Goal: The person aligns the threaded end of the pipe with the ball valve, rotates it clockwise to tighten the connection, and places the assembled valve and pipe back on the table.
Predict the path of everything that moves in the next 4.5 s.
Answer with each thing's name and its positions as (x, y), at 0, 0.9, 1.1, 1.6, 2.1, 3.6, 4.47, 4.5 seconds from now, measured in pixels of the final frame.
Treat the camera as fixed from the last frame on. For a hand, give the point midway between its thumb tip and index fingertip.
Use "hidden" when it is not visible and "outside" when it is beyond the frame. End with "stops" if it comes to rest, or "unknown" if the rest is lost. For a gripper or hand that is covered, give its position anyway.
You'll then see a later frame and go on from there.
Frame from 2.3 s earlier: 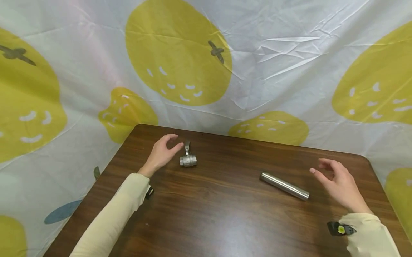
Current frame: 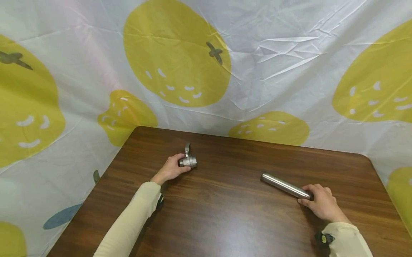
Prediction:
steel ball valve with lever handle: (188, 161) (188, 160) (188, 161) (188, 161) (189, 160) (195, 157) (207, 158) (208, 158)
threaded steel pipe: (286, 186) (286, 185) (287, 184) (286, 183) (287, 179) (296, 162) (296, 156) (295, 156)
left hand: (191, 159) (193, 161) (193, 160) (194, 161) (194, 159) (199, 157) (211, 158) (211, 159)
right hand: (297, 191) (297, 188) (297, 187) (297, 184) (299, 179) (310, 167) (313, 163) (313, 163)

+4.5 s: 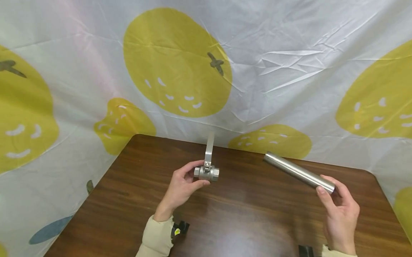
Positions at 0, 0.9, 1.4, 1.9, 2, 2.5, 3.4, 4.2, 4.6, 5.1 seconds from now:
steel ball valve with lever handle: (207, 171) (215, 166) stops
threaded steel pipe: (299, 172) (294, 175) (285, 176) (276, 180) (273, 181) (270, 181) (268, 181) (267, 180) (265, 180) (263, 180)
left hand: (210, 171) (217, 167) stops
right hand: (317, 179) (314, 181) (305, 180) (297, 181) (294, 181) (291, 182) (289, 182) (289, 180) (287, 180) (285, 182)

